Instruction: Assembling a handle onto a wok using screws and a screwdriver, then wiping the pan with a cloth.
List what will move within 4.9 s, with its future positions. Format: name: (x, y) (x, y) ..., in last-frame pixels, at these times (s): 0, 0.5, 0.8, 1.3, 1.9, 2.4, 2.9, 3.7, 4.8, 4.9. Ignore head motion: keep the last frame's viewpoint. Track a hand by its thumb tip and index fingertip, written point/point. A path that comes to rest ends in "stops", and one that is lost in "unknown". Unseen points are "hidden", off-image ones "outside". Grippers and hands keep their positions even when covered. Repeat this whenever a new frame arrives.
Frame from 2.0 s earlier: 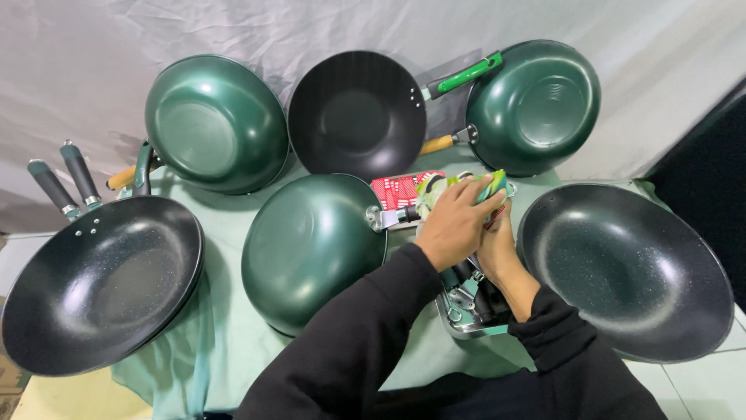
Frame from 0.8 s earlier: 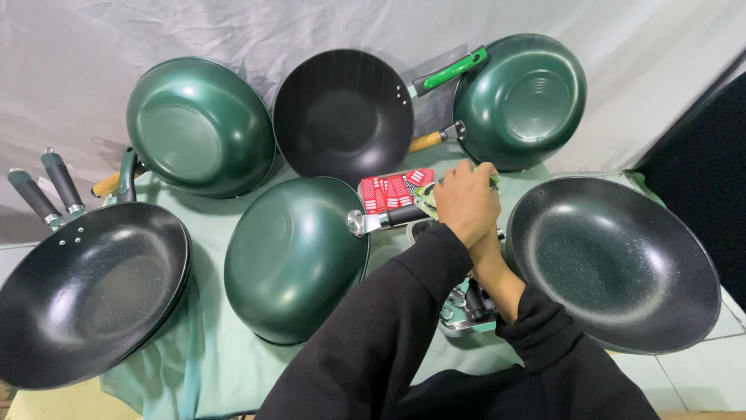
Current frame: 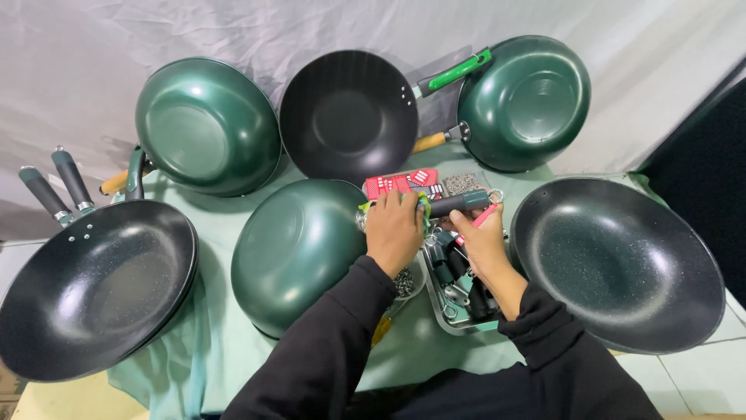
green patterned cloth: (392, 208) (392, 211) (387, 219) (319, 230) (321, 213) (330, 223) (312, 252) (295, 191) (243, 298) (251, 304)
left hand: (422, 208)/(414, 196) (418, 235)/(411, 197) (392, 248)/(408, 215) (337, 260)/(323, 209) (372, 219)/(368, 204) (376, 246)/(378, 222) (350, 280)/(354, 242) (328, 186)/(335, 180) (239, 299)/(228, 285) (251, 310)/(232, 296)
right hand: (455, 212)/(484, 192) (458, 207)/(481, 199) (456, 208)/(480, 201) (455, 206)/(481, 195) (457, 205)/(483, 192) (455, 205)/(482, 197) (457, 206)/(479, 196) (458, 202)/(483, 190) stops

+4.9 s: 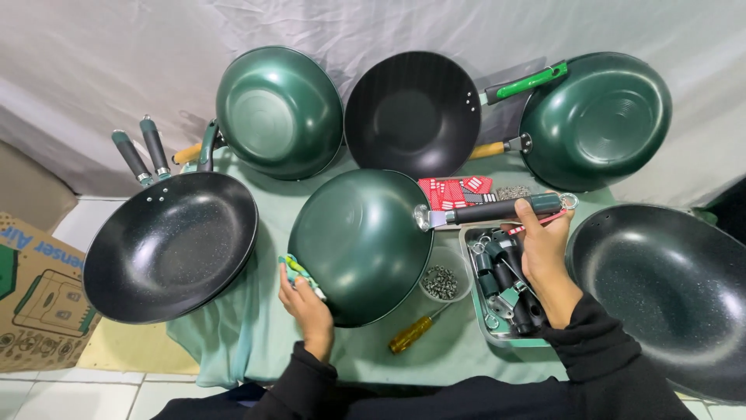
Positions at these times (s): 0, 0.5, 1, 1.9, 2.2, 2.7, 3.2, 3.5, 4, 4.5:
green wok with black handle: (359, 247) (360, 236) (350, 243) (355, 238) (358, 237) (352, 247) (374, 247) (371, 244) (361, 248) (361, 247)
green patterned cloth: (301, 276) (356, 272) (377, 205) (388, 245) (368, 272) (374, 192) (351, 171) (355, 171) (317, 189) (288, 246)
left hand: (301, 281)/(285, 266) (400, 293)/(384, 253) (423, 217)/(419, 193) (420, 285)/(433, 248) (391, 310)/(407, 276) (405, 213)/(411, 194) (402, 173)/(399, 172) (377, 163)/(376, 168) (321, 190)/(315, 183) (290, 247)/(284, 236)

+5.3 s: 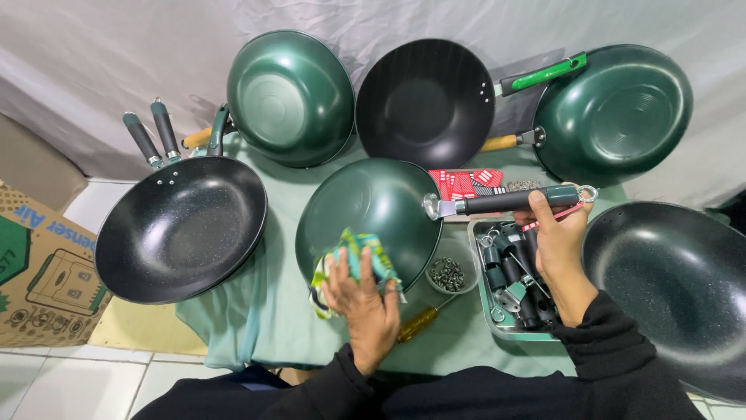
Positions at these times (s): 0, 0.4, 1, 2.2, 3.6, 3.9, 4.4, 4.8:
green patterned cloth: (354, 268) (379, 219) (401, 200) (362, 247) (295, 224) (299, 255) (345, 249) (383, 210)
left hand: (394, 287)/(366, 251) (422, 240)/(420, 206) (444, 222)/(447, 200) (385, 284)/(401, 245) (296, 228)/(294, 212) (303, 265)/(291, 245) (383, 267)/(369, 226) (424, 231)/(424, 197)

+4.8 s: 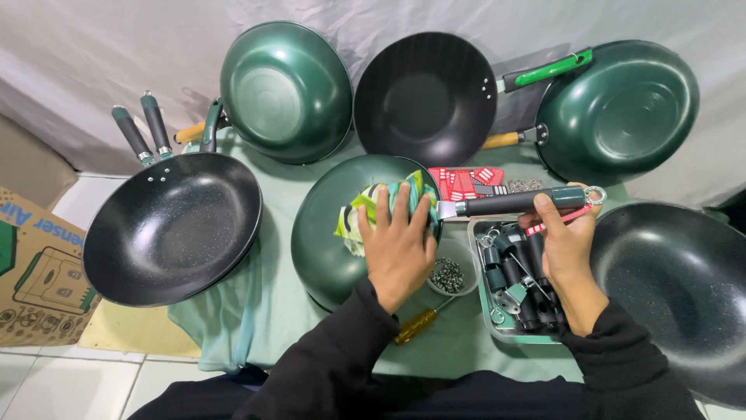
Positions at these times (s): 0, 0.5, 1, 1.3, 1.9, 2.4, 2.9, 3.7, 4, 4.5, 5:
green wok with black handle: (356, 229) (360, 230) (362, 232) (362, 232) (369, 229) (370, 227) (366, 230) (358, 229) (358, 227) (348, 223) (338, 216)
green patterned cloth: (385, 209) (401, 203) (416, 200) (410, 220) (341, 284) (330, 303) (407, 329) (398, 308) stops
left hand: (427, 232)/(427, 196) (438, 227)/(447, 201) (448, 221)/(457, 198) (445, 251)/(453, 218) (355, 306)/(363, 277) (352, 333)/(311, 293) (406, 346)/(394, 325) (332, 304)/(297, 291) (319, 286)/(284, 253) (305, 274)/(274, 249) (278, 286)/(269, 251)
right hand: (541, 196)/(573, 186) (544, 196)/(573, 190) (543, 198)/(573, 192) (542, 199)/(574, 195) (544, 201)/(565, 196) (545, 197)/(568, 192) (544, 197)/(568, 194) (541, 190)/(579, 176) (545, 190)/(585, 171) (536, 176)/(575, 154) (432, 193)/(473, 156)

